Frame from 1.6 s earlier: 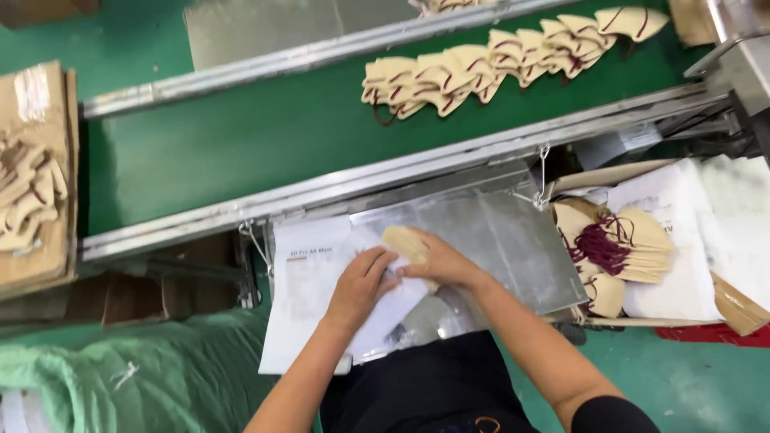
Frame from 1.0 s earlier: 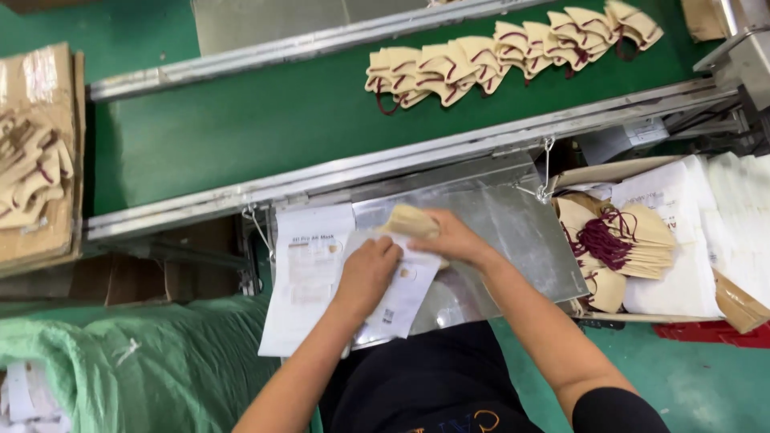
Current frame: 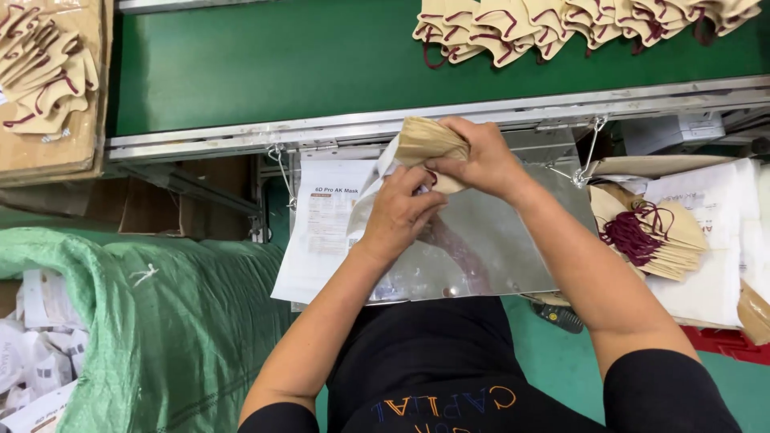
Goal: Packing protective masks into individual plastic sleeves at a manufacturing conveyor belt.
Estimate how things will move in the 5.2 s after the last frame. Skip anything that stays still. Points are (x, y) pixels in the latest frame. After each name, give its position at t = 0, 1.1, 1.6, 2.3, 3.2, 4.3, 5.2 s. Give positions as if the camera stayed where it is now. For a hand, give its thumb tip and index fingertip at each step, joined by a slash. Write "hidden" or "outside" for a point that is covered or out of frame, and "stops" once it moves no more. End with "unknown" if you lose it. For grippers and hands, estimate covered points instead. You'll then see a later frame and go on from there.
stack of beige masks: (431, 149) (441, 207) hidden hidden hidden hidden hidden
white printed plastic sleeve: (375, 192) (425, 250) (425, 247) (404, 240) (466, 217) stops
stack of beige masks: (496, 29) (496, 29) (496, 29) (496, 29) (442, 59) (375, 73) (365, 67)
left hand: (441, 212)/(440, 205) (424, 232)/(417, 215) (439, 231)/(431, 218) (402, 214)/(397, 213) (405, 129)/(404, 126) (381, 112)/(351, 25) (372, 91)/(318, 3)
right hand: (432, 169)/(433, 134) (460, 238)/(444, 223) (457, 243)/(443, 234) (408, 227)/(413, 217) (550, 72)/(556, 44) (393, 108)/(390, 33) (369, 96)/(378, 51)

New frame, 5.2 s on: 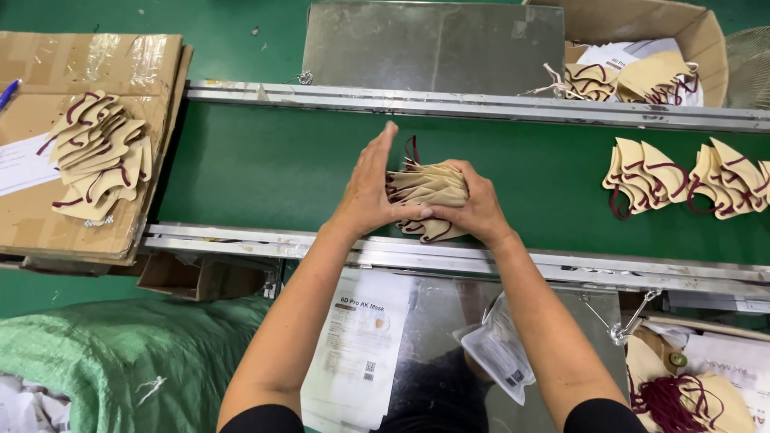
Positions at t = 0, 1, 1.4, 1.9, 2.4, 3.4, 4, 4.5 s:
stack of beige masks: (428, 195) (439, 201) (480, 214) (446, 192) (450, 210) (458, 296) (451, 332) (443, 329)
left hand: (431, 214)/(390, 121) (436, 199)/(429, 160) (350, 130)/(350, 134) (434, 224)/(439, 152) (446, 224)/(457, 156) (402, 297)/(399, 229) (445, 348)/(460, 301) (435, 345)/(443, 301)
right hand: (424, 209)/(441, 164) (445, 203)/(452, 175) (492, 196)/(490, 176) (445, 202)/(462, 158) (435, 213)/(454, 157) (413, 291)/(422, 265) (438, 359)/(460, 301) (432, 346)/(457, 306)

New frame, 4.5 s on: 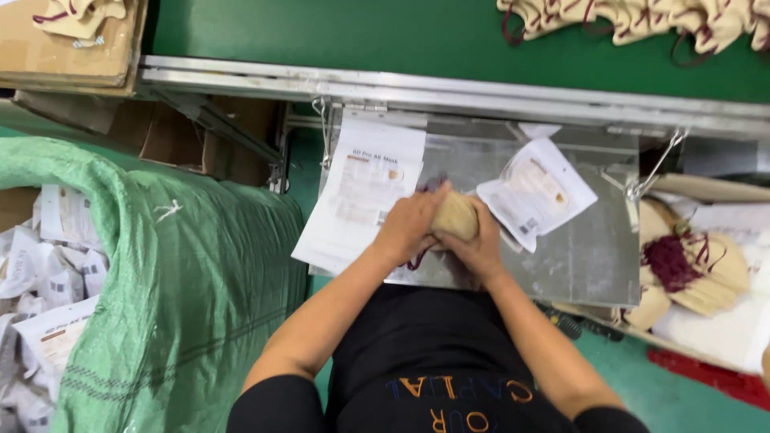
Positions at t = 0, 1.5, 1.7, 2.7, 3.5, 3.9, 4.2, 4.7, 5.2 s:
stack of beige masks: (450, 216) (470, 186) (461, 179) (472, 165) (498, 200) hidden hidden hidden hidden
white printed plastic sleeve: (365, 198) (427, 243) (433, 239) (458, 232) (481, 237) (477, 245) (472, 250) (453, 224) (444, 203)
left hand: (440, 239)/(452, 189) (432, 213)/(426, 198) (441, 215)/(434, 204) (477, 198)/(459, 144) (489, 227)/(474, 196) (491, 224)/(476, 203) (468, 212)/(464, 207) (454, 197)/(450, 193) (449, 170)/(442, 170)
right hand: (437, 242)/(464, 203) (458, 208)/(464, 165) (461, 199)/(464, 163) (486, 202)/(465, 171) (512, 238)/(498, 224) (498, 240)/(482, 222) (488, 227)/(474, 222) (449, 213)/(453, 204) (460, 219)/(460, 210)

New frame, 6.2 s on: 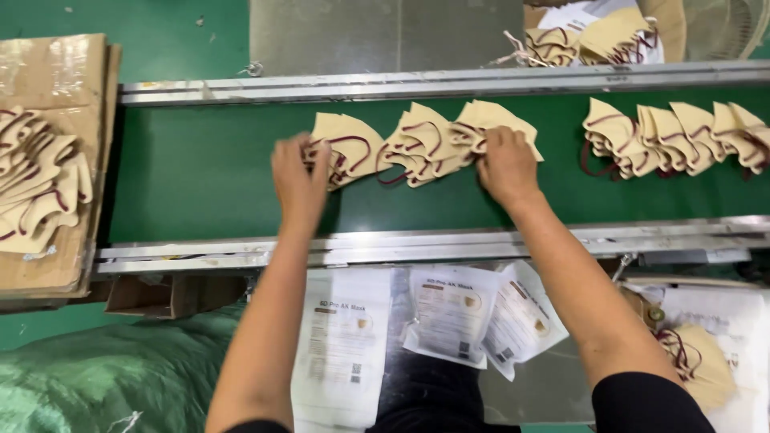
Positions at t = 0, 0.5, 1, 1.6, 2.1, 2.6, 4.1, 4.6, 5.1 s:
stack of beige masks: (421, 144) (371, 156) (445, 203) (438, 205) (443, 185) (481, 212) outside outside outside
white printed plastic sleeve: (340, 343) (340, 343) (340, 343) (340, 343) (340, 343) (340, 343) (340, 343) (340, 343) (356, 363)
left hand: (328, 152)/(310, 146) (358, 145)/(350, 159) (437, 224)/(430, 152) (433, 229)/(426, 157) (439, 202)/(443, 155) (424, 200)/(403, 143) (432, 405)/(439, 352) (421, 385)/(426, 345) (375, 314)/(367, 296)
right hand: (478, 157)/(486, 134) (424, 145)/(432, 133) (441, 216)/(466, 130) (442, 204)/(458, 176) (430, 197)/(451, 140) (466, 187)/(463, 168) (424, 408)/(448, 346) (418, 390)/(441, 332) (466, 337)/(461, 306)

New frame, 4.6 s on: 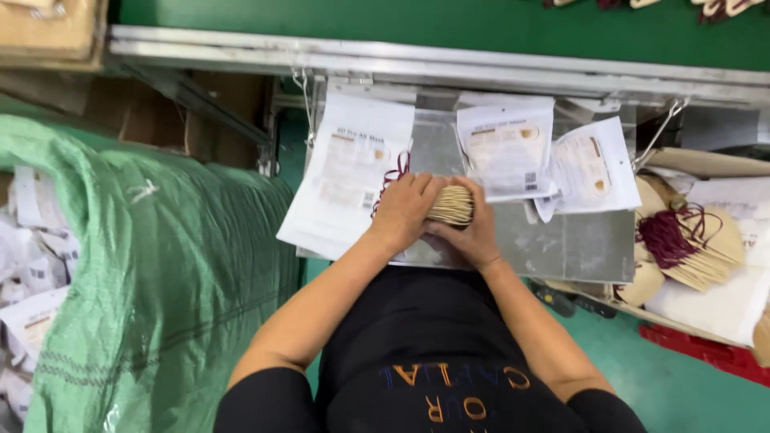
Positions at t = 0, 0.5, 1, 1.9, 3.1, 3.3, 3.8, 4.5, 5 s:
stack of beige masks: (445, 204) (478, 178) (444, 167) (515, 165) (487, 191) (488, 204) hidden hidden hidden
white printed plastic sleeve: (349, 174) (373, 193) (429, 216) (430, 216) (461, 233) (464, 244) (460, 232) (447, 209) (446, 214)
left hand: (431, 230)/(443, 184) (396, 154)/(391, 137) (425, 194)/(431, 175) (458, 192)/(471, 182) (466, 213)/(462, 181) (480, 224)/(475, 189) (473, 203)/(467, 196) (451, 196)/(447, 190) (451, 199)/(447, 194)
right hand: (427, 231)/(458, 179) (482, 183)/(480, 164) (444, 195)/(452, 157) (524, 168)/(513, 130) (506, 219)/(486, 199) (497, 235)/(481, 215) (481, 223)/(472, 213) (454, 208)/(462, 196) (446, 205)/(453, 197)

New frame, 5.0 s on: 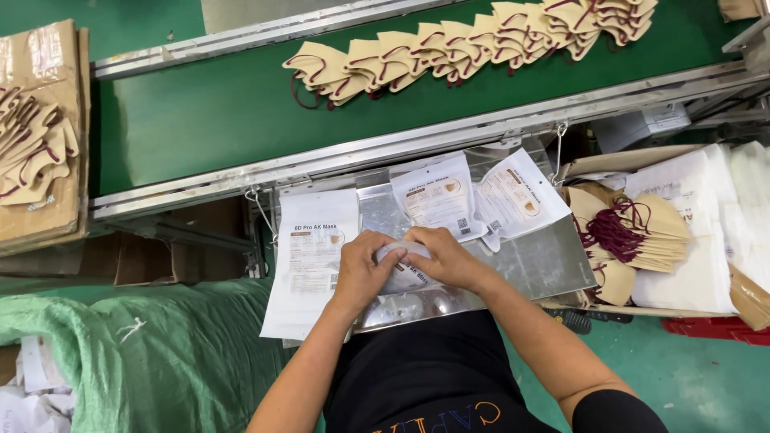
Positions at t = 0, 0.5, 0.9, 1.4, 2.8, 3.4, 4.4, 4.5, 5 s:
white printed plastic sleeve: (436, 197) (436, 197) (436, 197) (506, 212) (397, 142) stops
white printed plastic sleeve: (403, 267) (397, 266) (383, 243) (451, 199) (367, 170) stops
stack of beige masks: (391, 60) (391, 60) (391, 60) (391, 60) (325, 67) (299, 77) (337, 34) (340, 45) (352, 55)
left hand: (403, 252)/(398, 249) (390, 238)/(386, 234) (353, 200)/(353, 204) (418, 196)/(423, 197) (302, 117)/(275, 108) (294, 103)/(306, 121) (371, 125)/(343, 58) (377, 136)/(349, 64) (377, 136)/(365, 69)
right hand: (400, 259)/(406, 249) (405, 258)/(411, 248) (448, 268)/(448, 263) (530, 193)/(534, 168) (355, 97)/(358, 81) (333, 140)/(326, 97) (377, 127)/(388, 50) (369, 127)/(385, 52) (371, 117)/(374, 59)

